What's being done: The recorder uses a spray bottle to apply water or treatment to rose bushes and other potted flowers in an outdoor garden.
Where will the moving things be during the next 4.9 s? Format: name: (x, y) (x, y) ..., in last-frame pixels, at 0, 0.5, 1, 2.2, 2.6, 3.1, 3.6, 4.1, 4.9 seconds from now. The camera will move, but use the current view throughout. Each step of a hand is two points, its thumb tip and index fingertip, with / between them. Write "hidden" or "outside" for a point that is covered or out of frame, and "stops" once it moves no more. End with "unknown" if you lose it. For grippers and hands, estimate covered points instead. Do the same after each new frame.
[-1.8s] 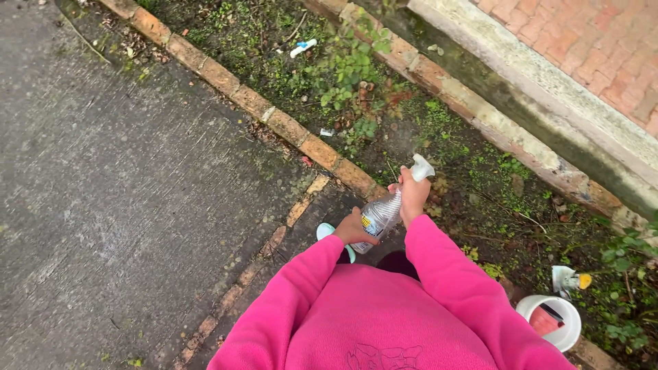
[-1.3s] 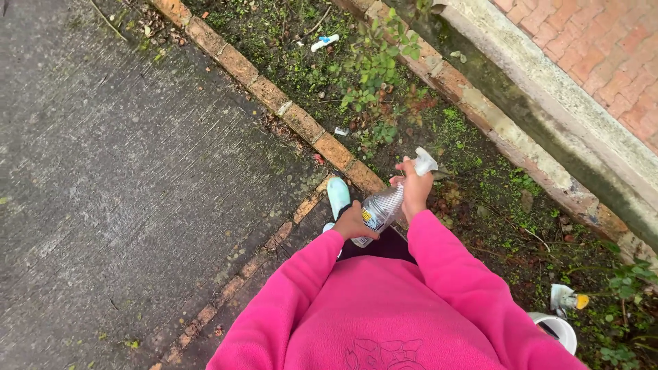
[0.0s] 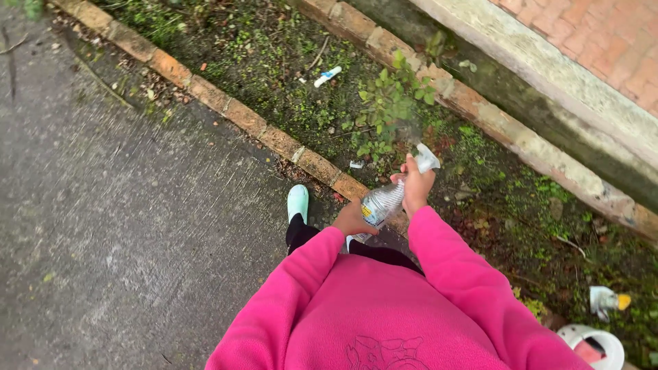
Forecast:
clear spray bottle with white trigger: (392, 195) (396, 195) (386, 225) (362, 245) (366, 241) (379, 199) (372, 190) (360, 193) (351, 193)
left hand: (376, 233)/(359, 207) (369, 227)/(362, 195) (351, 244)/(354, 211) (323, 261)/(328, 229) (329, 262)/(333, 231) (354, 245)/(356, 200) (397, 170)/(386, 151) (382, 173)/(373, 158) (377, 187)/(368, 173)
right hand: (410, 155)/(408, 157) (427, 162)/(424, 165) (432, 199)/(419, 207) (403, 228)/(391, 233) (405, 217)/(396, 223) (355, 216)/(365, 201) (348, 216)/(360, 205) (338, 220)/(350, 201) (328, 213)/(329, 204)

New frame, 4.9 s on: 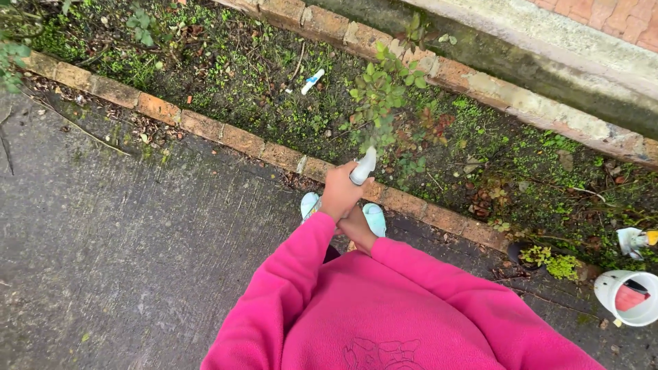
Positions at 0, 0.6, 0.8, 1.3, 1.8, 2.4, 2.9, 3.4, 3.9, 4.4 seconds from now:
clear spray bottle with white trigger: (347, 192) (336, 194) (338, 199) (334, 204) (327, 207) (326, 209) (329, 198) (344, 201) (351, 201) (350, 198)
left hand: (371, 181)/(360, 169) (361, 187)/(353, 177) (363, 196)/(357, 179) (361, 202)/(354, 189) (359, 207)/(358, 190) (364, 212)/(362, 191) (363, 195)/(359, 186) (384, 195)/(376, 186) (392, 189)/(384, 182) (386, 184)/(374, 178)
right hand: (329, 217)/(328, 206) (319, 216)/(322, 207) (318, 220)/(322, 210) (317, 221)/(323, 210) (315, 223)/(319, 216) (316, 221)/(318, 214) (323, 212)/(325, 206) (336, 211)/(338, 206) (346, 215)/(348, 208) (342, 214)/(343, 205)

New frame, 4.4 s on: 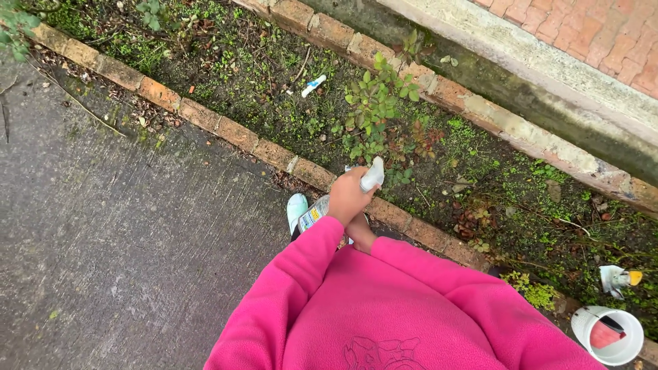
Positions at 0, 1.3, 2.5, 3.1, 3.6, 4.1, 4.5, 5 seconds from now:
clear spray bottle with white trigger: (341, 198) (315, 191) (317, 198) (319, 199) (319, 198) (319, 198) (320, 199) (321, 204)
left hand: (378, 187)/(367, 181) (351, 184)/(342, 173) (348, 193)/(345, 184) (354, 199)/(351, 185) (351, 196)/(348, 188) (357, 200)/(352, 189) (356, 203)/(355, 189) (354, 206)/(355, 197)
right hand: (332, 214)/(334, 206) (307, 206)/(309, 201) (307, 211)/(308, 207) (311, 207)/(313, 206) (310, 211)/(313, 205) (310, 207)/(311, 203) (313, 208)/(315, 205) (314, 212)/(316, 209)

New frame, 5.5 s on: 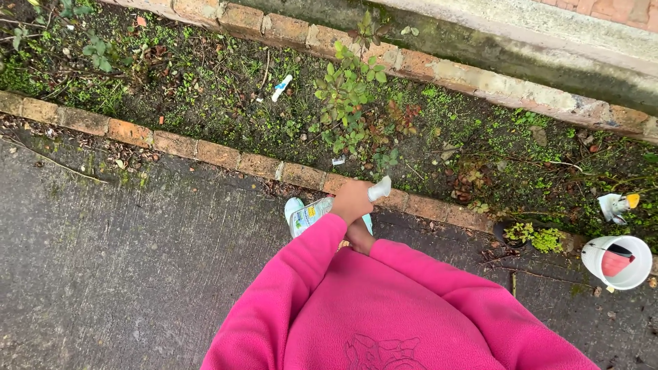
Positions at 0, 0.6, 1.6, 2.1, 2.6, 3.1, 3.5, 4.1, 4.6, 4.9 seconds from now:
clear spray bottle with white trigger: (339, 206) (337, 202) (337, 197) (341, 189) (338, 187) (332, 195) (336, 204) (352, 203) (362, 203) (362, 203)
left hand: (371, 204)/(373, 192) (375, 193)/(367, 185) (366, 181)/(362, 173) (369, 176)/(365, 172) (363, 176)/(359, 172) (370, 200)/(369, 188) (370, 212)/(371, 201) (377, 201)/(374, 191) (382, 184)/(374, 179) (385, 182)/(373, 183)
right hand: (334, 213)/(334, 211) (334, 211)/(334, 207) (337, 208)/(337, 202) (337, 204)/(338, 198) (334, 201)/(334, 197) (325, 206)/(327, 201) (329, 212)/(332, 208) (337, 224)/(338, 218) (351, 230)/(361, 216) (356, 229)/(363, 213)

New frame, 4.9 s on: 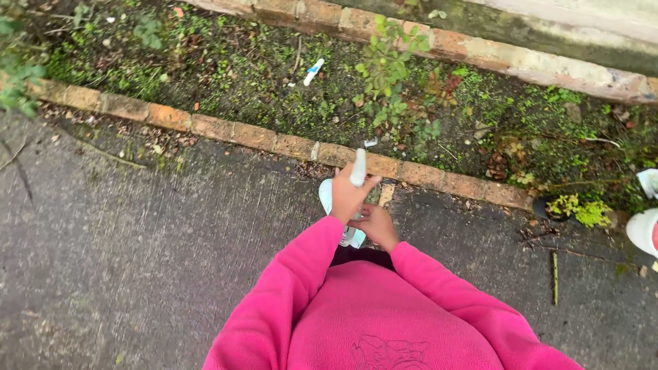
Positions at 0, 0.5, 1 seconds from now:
clear spray bottle with white trigger: (353, 197) (385, 177) (387, 191)
left hand: (373, 175)/(363, 176) (383, 227)/(360, 178) (385, 241)/(369, 196)
right hand: (348, 223)/(356, 208) (380, 201)/(381, 186) (400, 163)/(405, 149)

